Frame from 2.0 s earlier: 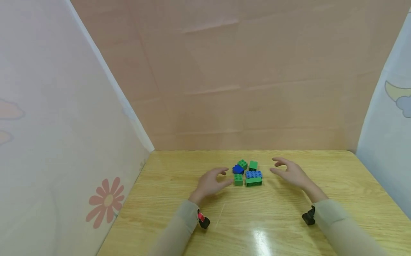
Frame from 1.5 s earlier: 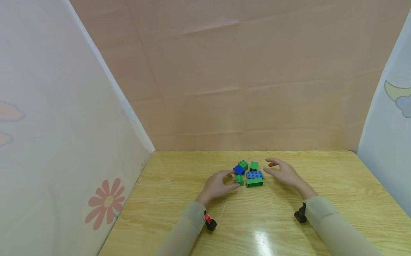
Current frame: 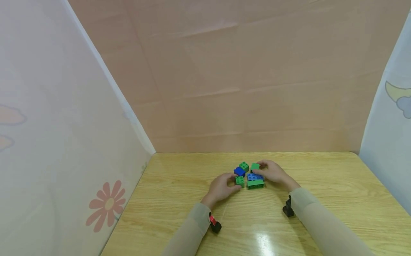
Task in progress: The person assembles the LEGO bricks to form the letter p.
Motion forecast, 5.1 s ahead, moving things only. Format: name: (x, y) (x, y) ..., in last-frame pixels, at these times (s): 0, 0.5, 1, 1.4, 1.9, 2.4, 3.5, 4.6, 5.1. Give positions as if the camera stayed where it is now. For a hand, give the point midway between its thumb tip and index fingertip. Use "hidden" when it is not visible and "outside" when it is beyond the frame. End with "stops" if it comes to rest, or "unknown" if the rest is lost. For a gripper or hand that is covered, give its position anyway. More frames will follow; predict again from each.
small green square brick: (240, 182) (240, 182) (239, 182) (238, 183) (238, 187) (241, 192) (249, 196) stops
small green square brick: (255, 167) (256, 167) (257, 166) (258, 166) (260, 167) (261, 167) (256, 174) (251, 185) (249, 189)
left hand: (244, 183) (244, 183) (243, 184) (243, 185) (243, 189) (245, 196) (253, 201) stops
right hand: (259, 168) (259, 169) (260, 168) (263, 167) (265, 167) (265, 168) (259, 174) (254, 186) (252, 190)

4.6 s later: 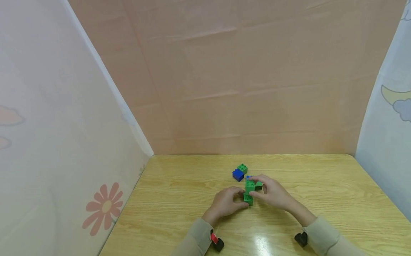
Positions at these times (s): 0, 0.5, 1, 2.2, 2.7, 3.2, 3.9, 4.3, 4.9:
right hand: (253, 188) (251, 193) (251, 194) (251, 197) (251, 197) (252, 196) (259, 190) (262, 185) (266, 180)

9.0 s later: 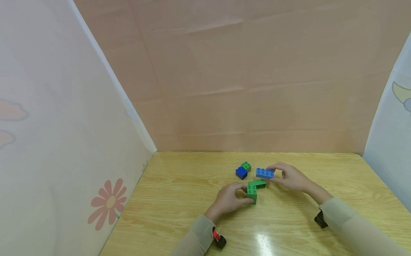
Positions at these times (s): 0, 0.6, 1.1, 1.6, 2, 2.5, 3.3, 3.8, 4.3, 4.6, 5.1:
light blue flat 2x4 brick: (265, 174) (264, 174) (263, 178) (261, 183) (259, 185) stops
right hand: (273, 177) (273, 177) (272, 182) (270, 187) (267, 189) (266, 190) stops

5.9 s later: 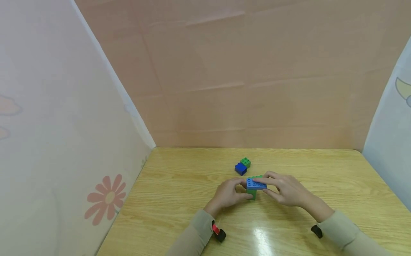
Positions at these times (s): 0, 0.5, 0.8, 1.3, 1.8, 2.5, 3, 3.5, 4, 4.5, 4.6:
right hand: (264, 188) (262, 187) (260, 187) (261, 186) (260, 187) (261, 183) (262, 172) (259, 166) (256, 163) (254, 162) unknown

